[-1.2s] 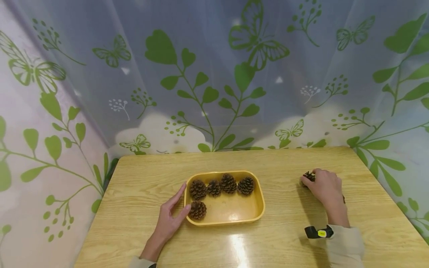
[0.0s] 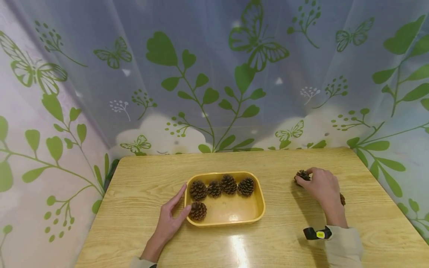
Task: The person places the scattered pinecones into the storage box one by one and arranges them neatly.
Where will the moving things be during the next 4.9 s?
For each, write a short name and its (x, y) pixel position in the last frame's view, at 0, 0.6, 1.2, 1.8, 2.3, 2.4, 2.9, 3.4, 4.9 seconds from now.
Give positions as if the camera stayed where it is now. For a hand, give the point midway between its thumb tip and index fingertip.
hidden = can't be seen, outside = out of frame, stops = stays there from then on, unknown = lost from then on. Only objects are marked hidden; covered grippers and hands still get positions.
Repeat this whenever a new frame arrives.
small brown pinecone: (302, 178) (293, 174) (286, 172) (276, 174) (269, 175) (268, 175) (261, 179) (252, 184) (217, 206)
right hand: (297, 174) (290, 169) (283, 168) (273, 169) (266, 171) (266, 172) (258, 175) (250, 180) (216, 201)

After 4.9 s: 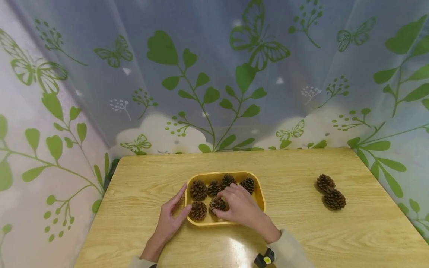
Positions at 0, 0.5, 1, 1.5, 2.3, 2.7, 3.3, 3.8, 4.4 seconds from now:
right hand: (216, 201) (215, 200) (216, 198) (219, 195) (237, 187) (242, 183) (257, 176) (272, 172) (283, 170)

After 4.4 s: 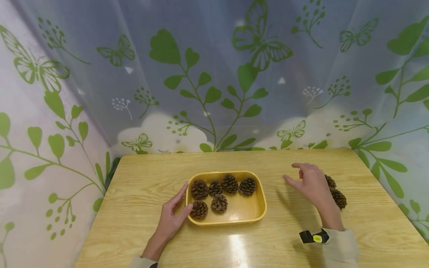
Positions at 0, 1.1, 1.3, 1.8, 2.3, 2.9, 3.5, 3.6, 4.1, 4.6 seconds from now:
brown pinecone: (328, 183) (328, 183) (328, 183) (328, 183) (326, 183) (325, 182) (321, 181) (319, 181) (313, 179) (303, 177)
right hand: (284, 170) (304, 170) (307, 171) (314, 173) (318, 177) (319, 177) (315, 177) (314, 176) (309, 174) (300, 172)

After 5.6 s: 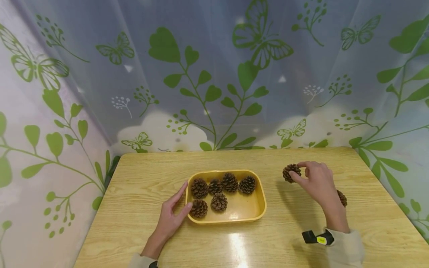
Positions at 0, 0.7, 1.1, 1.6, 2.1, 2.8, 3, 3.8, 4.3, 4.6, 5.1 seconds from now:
brown pinecone: (292, 173) (274, 175) (265, 179) (252, 186) (240, 197) (235, 200) stops
right hand: (290, 168) (273, 170) (263, 174) (251, 182) (237, 192) (232, 194) (232, 193) (237, 191) (248, 189) (257, 190) (275, 188)

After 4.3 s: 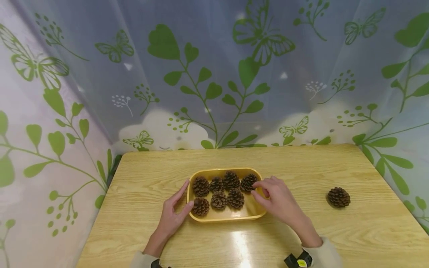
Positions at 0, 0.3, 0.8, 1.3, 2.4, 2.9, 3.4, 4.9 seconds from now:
large brown pinecone: (339, 197) (339, 197) (339, 197) (339, 197) (339, 197) (338, 196) (339, 197) (315, 194)
right hand: (250, 187) (259, 188) (277, 186) (288, 186) (322, 188) (332, 190) (332, 191) (309, 187)

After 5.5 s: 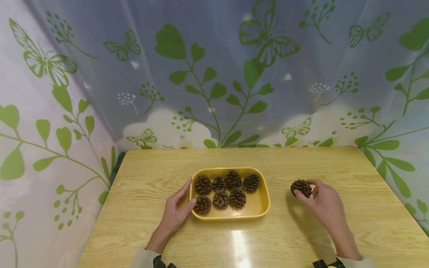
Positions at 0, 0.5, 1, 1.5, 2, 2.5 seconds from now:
large brown pinecone: (301, 189) (291, 187) (282, 184) (267, 187) (257, 197) (255, 199)
right hand: (295, 184) (287, 183) (278, 180) (263, 183) (253, 191) (252, 193)

